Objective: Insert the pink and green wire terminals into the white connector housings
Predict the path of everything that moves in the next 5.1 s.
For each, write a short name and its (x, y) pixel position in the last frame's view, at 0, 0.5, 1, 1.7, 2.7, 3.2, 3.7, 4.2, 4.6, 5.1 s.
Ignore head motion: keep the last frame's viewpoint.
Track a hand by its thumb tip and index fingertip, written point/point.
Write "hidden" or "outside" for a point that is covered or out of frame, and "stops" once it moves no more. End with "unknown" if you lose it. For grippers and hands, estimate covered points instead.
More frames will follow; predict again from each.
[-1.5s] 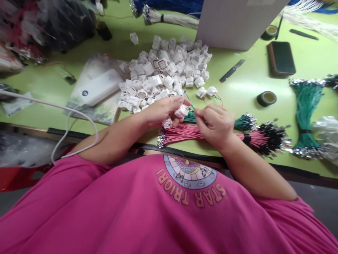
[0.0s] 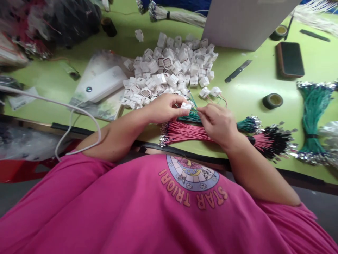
white connector housing: (186, 107) (184, 99) (187, 104) (188, 114) (220, 91) stops
white connector housing: hidden (157, 121) hidden hidden (163, 103) (181, 103) (184, 102) (188, 108) (187, 109) (187, 112)
left hand: (190, 113)/(188, 111) (186, 105)/(188, 99) (195, 110)/(192, 104) (192, 124)/(192, 112) (172, 88)/(174, 89) (185, 108)/(186, 92) (192, 109)/(188, 99) (193, 118)/(187, 104) (193, 117)/(189, 107) (189, 119)/(189, 110)
right hand: (200, 114)/(194, 114) (191, 127)/(186, 129) (200, 114)/(198, 121) (194, 119)/(199, 128) (199, 111)/(195, 114) (198, 115)/(196, 111) (199, 117)/(195, 116) (200, 111)/(197, 122) (197, 116)/(198, 126) (197, 115)/(196, 121)

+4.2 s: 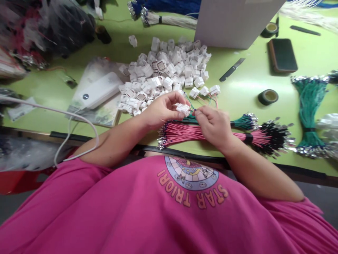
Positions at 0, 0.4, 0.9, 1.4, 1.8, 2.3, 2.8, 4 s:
white connector housing: (183, 109) (183, 110) (183, 113) (184, 114) (180, 106) (180, 105) (181, 107) (219, 82)
left hand: (189, 118)/(183, 105) (189, 118)/(184, 108) (185, 120)/(185, 111) (188, 124)/(186, 113) (183, 113)/(183, 104) (186, 113)/(184, 102) (188, 116)/(185, 104) (177, 103)/(179, 92)
right hand: (196, 111)/(194, 122) (193, 116)/(195, 126) (193, 115)/(193, 121) (194, 115)/(192, 121) (194, 116)/(193, 113) (187, 137)/(184, 137) (199, 117)/(193, 119) (223, 92)/(218, 96)

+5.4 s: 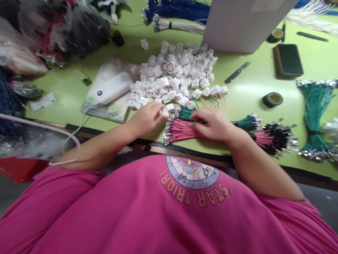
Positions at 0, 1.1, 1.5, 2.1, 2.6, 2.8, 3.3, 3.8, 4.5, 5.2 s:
white connector housing: (165, 112) (186, 110) (187, 111) (187, 112) (183, 103) (182, 102) (185, 106) (185, 108) (188, 110) (194, 113)
left hand: (165, 115)/(165, 109) (189, 116)/(192, 110) (189, 115)/(189, 110) (190, 116)/(189, 112) (186, 109)/(186, 102) (185, 109)/(185, 100) (189, 111)/(190, 105) (189, 112)/(189, 107) (189, 119)/(188, 110) (192, 122)/(188, 112)
right hand: (197, 122)/(191, 122) (196, 113)/(194, 118) (197, 115)/(195, 120) (193, 115)/(192, 119) (194, 119)/(192, 116) (189, 131)/(192, 134) (183, 135)/(179, 136) (201, 116)/(196, 118) (194, 116)/(197, 122) (192, 117)/(199, 125)

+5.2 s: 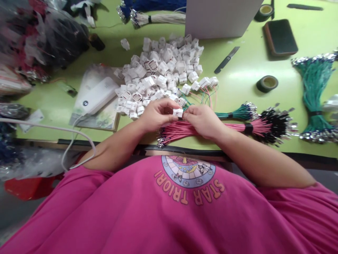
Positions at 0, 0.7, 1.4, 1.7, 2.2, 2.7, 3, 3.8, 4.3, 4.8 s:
white connector housing: (178, 113) (220, 85) (234, 67) (235, 65) (219, 73) (215, 73) stops
white connector housing: hidden hidden hidden hidden (151, 99) (156, 94) (170, 108) (170, 110) (172, 113) (168, 102)
white connector housing: (195, 85) (195, 85) (222, 77) (223, 73) hidden hidden hidden hidden hidden hidden
white connector housing: (186, 89) (186, 89) (213, 81) (216, 78) (210, 77) (206, 76) stops
green wire with terminal: hidden hidden hidden hidden hidden (179, 101) (177, 115) (179, 109) (178, 112) (177, 104)
left hand: (181, 121)/(177, 111) (184, 117)/(187, 116) (185, 120)/(185, 124) (179, 125)/(180, 129) (155, 90)/(159, 83) (158, 100)/(157, 89) (172, 118)/(170, 104) (174, 117)/(174, 107) (175, 116)/(176, 112) (172, 107)/(170, 101)
right hand: (182, 115)/(189, 123) (209, 95)/(220, 92) (233, 88)/(237, 73) (236, 83)/(238, 74) (212, 85)/(214, 87) (189, 110)/(187, 113) (181, 117)/(179, 117) (184, 110)/(183, 113) (180, 114)/(179, 117) (175, 119)/(176, 118)

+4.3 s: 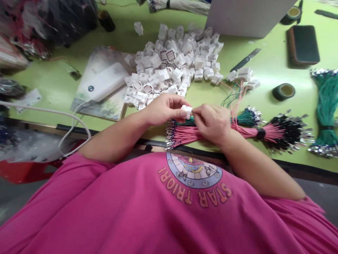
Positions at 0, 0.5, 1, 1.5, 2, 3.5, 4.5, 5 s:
white connector housing: (186, 111) (183, 99) (183, 101) (184, 100) (186, 109) (225, 79) stops
green wire with terminal: (193, 111) (194, 101) (199, 107) (196, 102) (195, 108) hidden hidden hidden
green wire with terminal: hidden hidden hidden hidden hidden (194, 101) (196, 105) (198, 107)
left hand: (193, 115)/(191, 110) (189, 105)/(186, 97) (187, 108)/(187, 98) (191, 106)/(189, 98) (190, 118)/(189, 105) (191, 105)/(186, 95) (182, 104)/(182, 96) (186, 108)/(184, 98)
right hand: (195, 112)/(192, 116) (190, 117)/(190, 116) (182, 131)/(183, 136) (200, 112)/(195, 115) (195, 114)/(192, 119) (199, 105)/(196, 107) (188, 126)/(189, 127) (193, 135)/(191, 136)

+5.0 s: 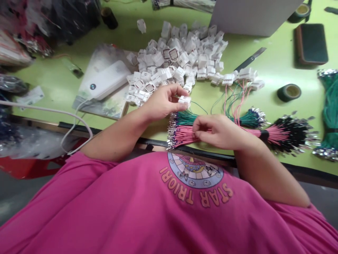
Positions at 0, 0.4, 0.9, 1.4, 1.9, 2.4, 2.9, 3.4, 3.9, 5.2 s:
white connector housing: (184, 102) (185, 104) (188, 108) (263, 61) (246, 75) stops
white connector housing: hidden hidden hidden hidden hidden (167, 90) (185, 98) (187, 106) (188, 108) (185, 104)
white connector housing: hidden hidden hidden hidden hidden hidden (175, 110) (174, 122) (174, 122) (174, 114)
green wire with terminal: hidden hidden hidden hidden hidden (192, 107) (196, 102) (195, 108) (195, 110) (203, 109)
left hand: (188, 108)/(187, 98) (193, 110)/(188, 99) (195, 112)/(189, 106) (174, 101)/(178, 88) (165, 111)/(175, 99) (168, 93)/(169, 81) (188, 98)/(188, 94) (197, 108)/(187, 103) (196, 110)/(187, 104) (194, 105)/(186, 99)
right hand: (195, 135)/(193, 136) (204, 113)/(198, 115) (199, 114)/(199, 121) (265, 78)/(255, 81) (196, 113)/(195, 118) (201, 116)/(196, 115) (204, 105)/(199, 110) (198, 112)/(197, 121) (199, 112)/(195, 116) (192, 129)/(188, 131)

